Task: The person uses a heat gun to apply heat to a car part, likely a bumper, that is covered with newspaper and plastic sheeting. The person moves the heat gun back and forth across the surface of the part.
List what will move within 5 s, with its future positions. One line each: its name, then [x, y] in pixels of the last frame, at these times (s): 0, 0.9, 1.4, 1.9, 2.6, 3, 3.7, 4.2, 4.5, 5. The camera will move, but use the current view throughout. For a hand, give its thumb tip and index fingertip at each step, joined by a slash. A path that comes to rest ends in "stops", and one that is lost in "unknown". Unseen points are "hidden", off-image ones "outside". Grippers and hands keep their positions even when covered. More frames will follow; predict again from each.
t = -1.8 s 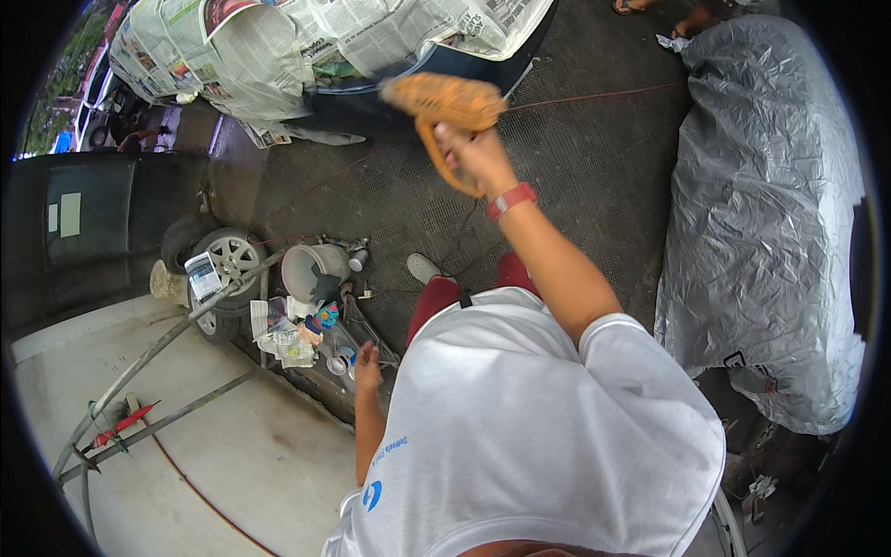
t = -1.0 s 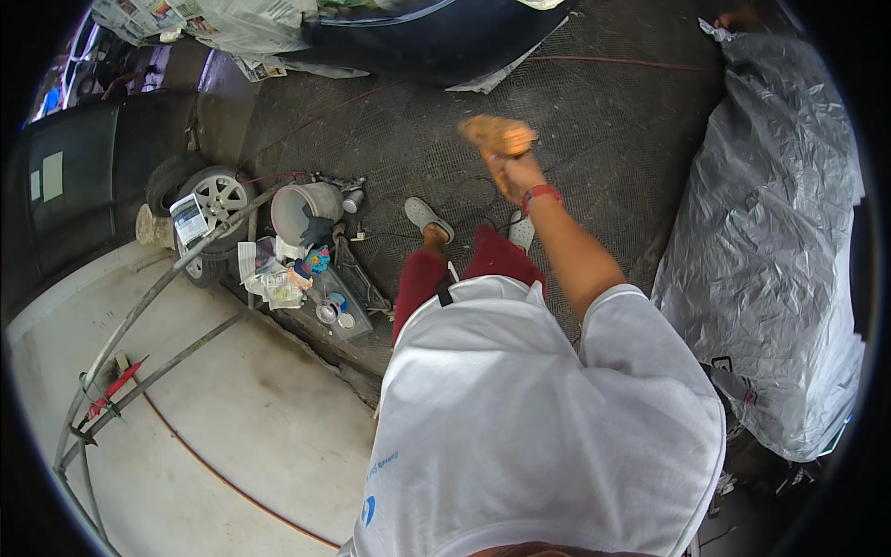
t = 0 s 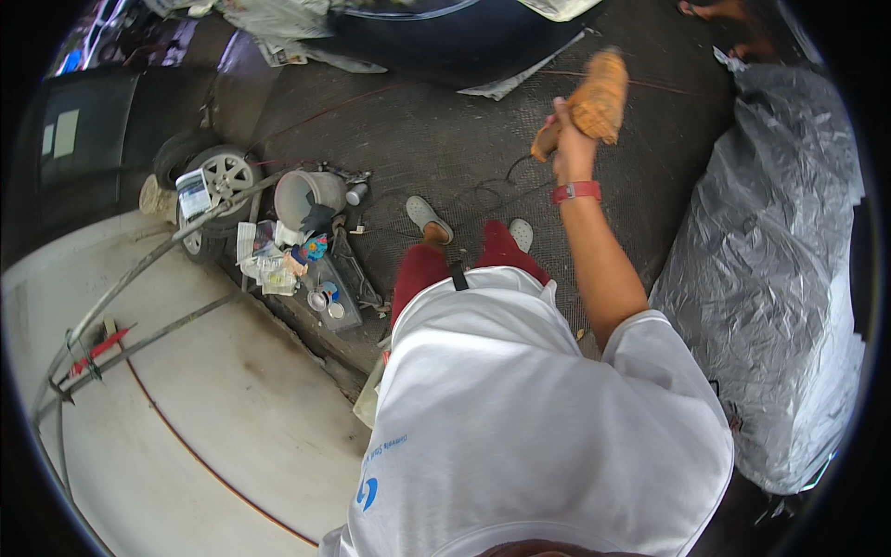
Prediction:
orange heat gun: [600, 97] [403, 87] [246, 108] [371, 136] [389, 116] [413, 143] [401, 125] [321, 106] [288, 100] [417, 144]
right hand: [551, 103]/[559, 106] [374, 122]/[393, 107] [333, 202]/[339, 177] [446, 351]/[458, 344] [437, 381]/[448, 374] [452, 370]/[462, 363] [495, 358]/[503, 350] [501, 353]/[509, 344] [501, 351]/[508, 341] [512, 328]/[520, 319]

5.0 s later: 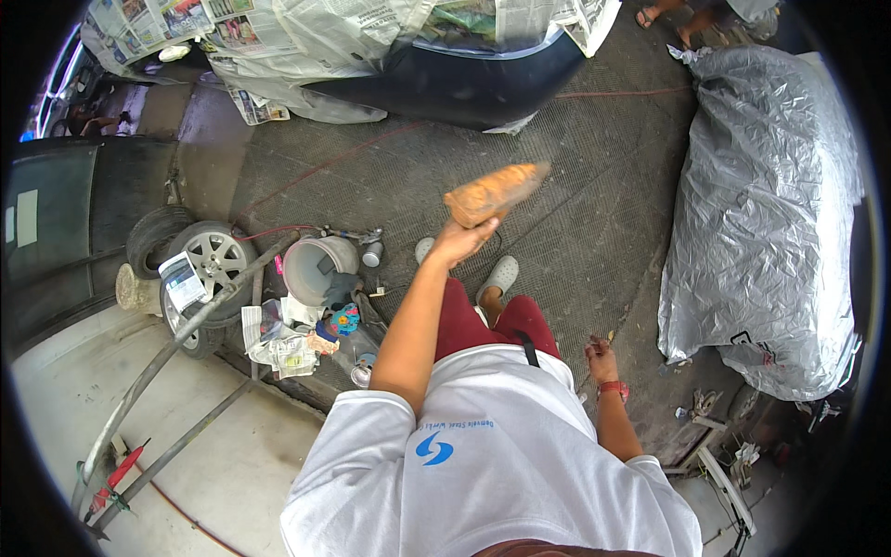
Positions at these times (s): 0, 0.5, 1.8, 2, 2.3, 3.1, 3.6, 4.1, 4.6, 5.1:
orange heat gun: [494, 194] [257, 148] [548, 157] [484, 133] [453, 107] [543, 182] [628, 112] [531, 183] [592, 130] [490, 182]
left hand: [494, 219]/[481, 205] [292, 147]/[293, 152] [444, 221]/[449, 187] [392, 243]/[392, 229] [342, 309]/[340, 309] [413, 373]/[407, 368] [424, 400]/[417, 395] [451, 405]/[436, 400] [455, 408]/[441, 402] [457, 405]/[444, 398]
right hand: [588, 347]/[591, 337] [570, 359]/[575, 351] [489, 191]/[499, 186] [465, 181]/[481, 163] [461, 159]/[466, 138] [561, 212]/[558, 185] [614, 136]/[617, 134] [540, 203]/[538, 193] [575, 153]/[577, 150] [502, 205]/[502, 196]

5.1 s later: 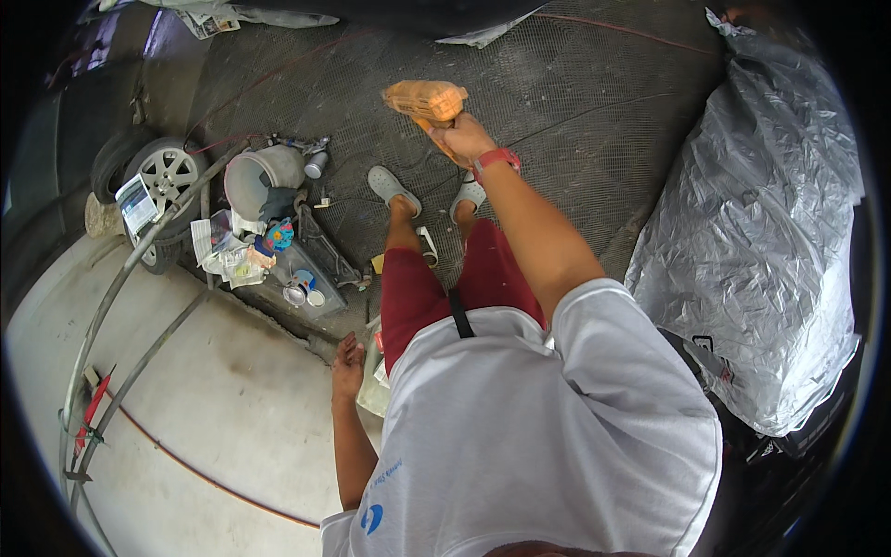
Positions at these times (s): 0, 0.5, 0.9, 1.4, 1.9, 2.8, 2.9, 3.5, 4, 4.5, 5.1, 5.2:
orange heat gun: [426, 100] [628, 55] [422, 106] [648, 26] outside [245, 81] [224, 87] [270, 70] [324, 79] [320, 77] [258, 64] [215, 67]
left hand: [361, 346]/[352, 335] [358, 316]/[350, 306] [356, 302]/[349, 292] [356, 303]/[351, 296] [351, 286]/[345, 276] [255, 108]/[270, 98] [235, 107]/[246, 101] [277, 84]/[273, 80] [321, 101]/[318, 101] [317, 99]/[315, 90] [261, 87]/[266, 79] [225, 78]/[227, 74]
right hand: [434, 130]/[440, 119] [581, 81]/[586, 75] [442, 153]/[442, 132] [595, 49]/[599, 51] [522, 44]/[523, 37] [280, 192]/[264, 138] [294, 197]/[287, 147] [501, 350]/[511, 335] [492, 362]/[508, 349] [485, 335]/[503, 319] [489, 328]/[504, 313] [494, 330]/[507, 315]

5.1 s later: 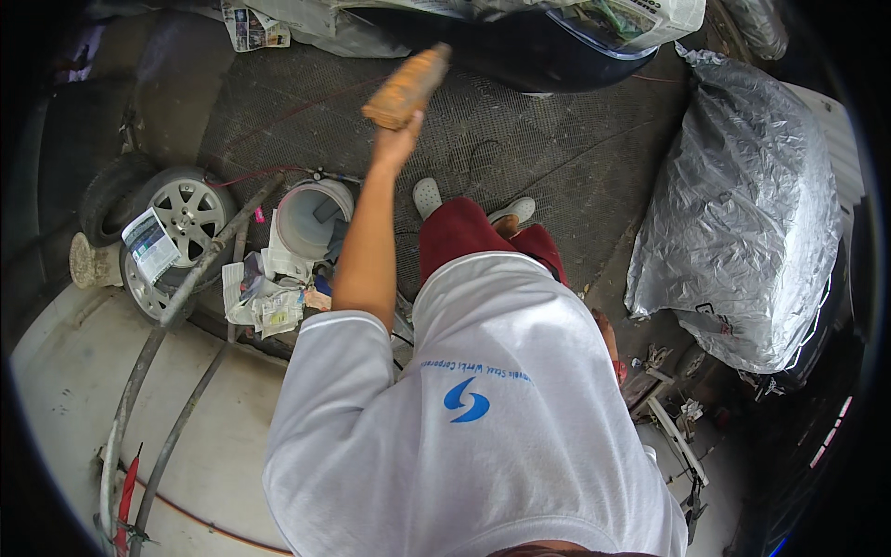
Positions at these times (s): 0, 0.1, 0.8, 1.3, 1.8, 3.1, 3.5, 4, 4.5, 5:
orange heat gun: [406, 88] [342, 77] [548, 149] [402, 87] [489, 77] [632, 127] [650, 108] [644, 135] [648, 127] [588, 150]
left hand: [419, 112]/[405, 105] [363, 92]/[350, 89] [534, 173]/[524, 152] [440, 105]/[436, 107] [514, 115]/[505, 105] [638, 172]/[626, 157] [606, 215]/[588, 183] [429, 339]/[415, 341] [462, 310]/[443, 300] [460, 354]/[443, 348]
right hand: [588, 319]/[593, 306] [588, 321]/[593, 308] [583, 307]/[589, 295] [584, 299]/[589, 287] [604, 287]/[609, 275] [611, 202]/[631, 164] [644, 154]/[642, 132] [634, 166]/[638, 149] [635, 155]/[632, 151] [589, 174]/[586, 162]

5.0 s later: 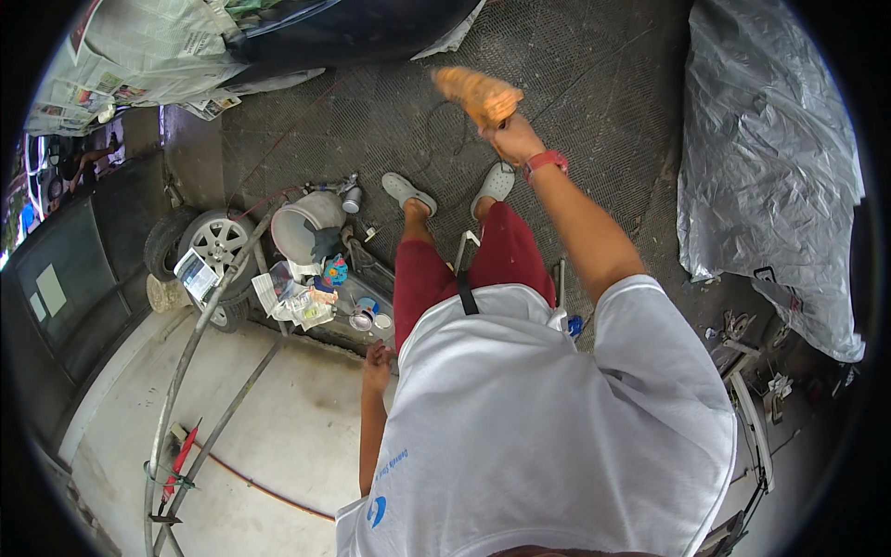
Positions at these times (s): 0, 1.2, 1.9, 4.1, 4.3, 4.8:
orange heat gun: [477, 95] [415, 123] [299, 123] [256, 121] [370, 111] [278, 129]
left hand: [389, 347]/[381, 339] [368, 322]/[364, 311] [372, 340]/[369, 334] [154, 414]/[123, 368] [236, 305]/[245, 282] [341, 309]/[349, 310]
right hand: [483, 125]/[490, 109] [428, 144]/[437, 125] [307, 149]/[319, 130] [260, 157]/[270, 135] [346, 154]/[370, 132] [282, 171]/[296, 148]

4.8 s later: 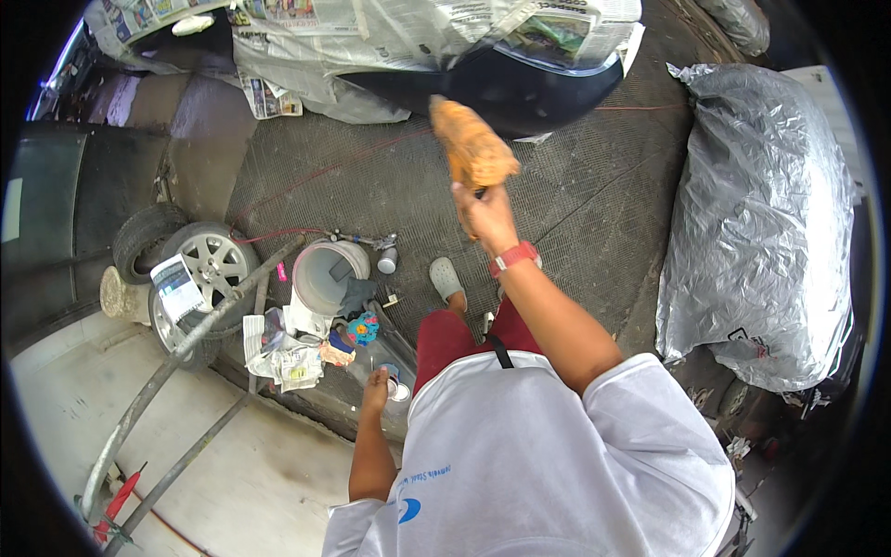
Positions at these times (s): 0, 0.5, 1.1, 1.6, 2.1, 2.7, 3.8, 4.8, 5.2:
orange heat gun: [472, 143] [623, 155] [585, 114] [681, 122] [650, 147] [669, 138] [640, 161] [616, 175] [638, 162]
left hand: [385, 366]/[385, 370] [384, 336]/[382, 338] [413, 338]/[406, 338] [445, 363]/[435, 364] [450, 400]/[438, 399] [453, 397]/[440, 393] [472, 380]/[454, 377] [477, 380]/[460, 377] [478, 375]/[461, 373]
right hand: [461, 185]/[474, 171] [594, 183]/[601, 179] [590, 161]/[578, 154] [673, 134]/[666, 134] [642, 150]/[636, 150] [660, 142]/[654, 143] [631, 170]/[625, 172] [604, 206]/[607, 194] [631, 194]/[631, 180]

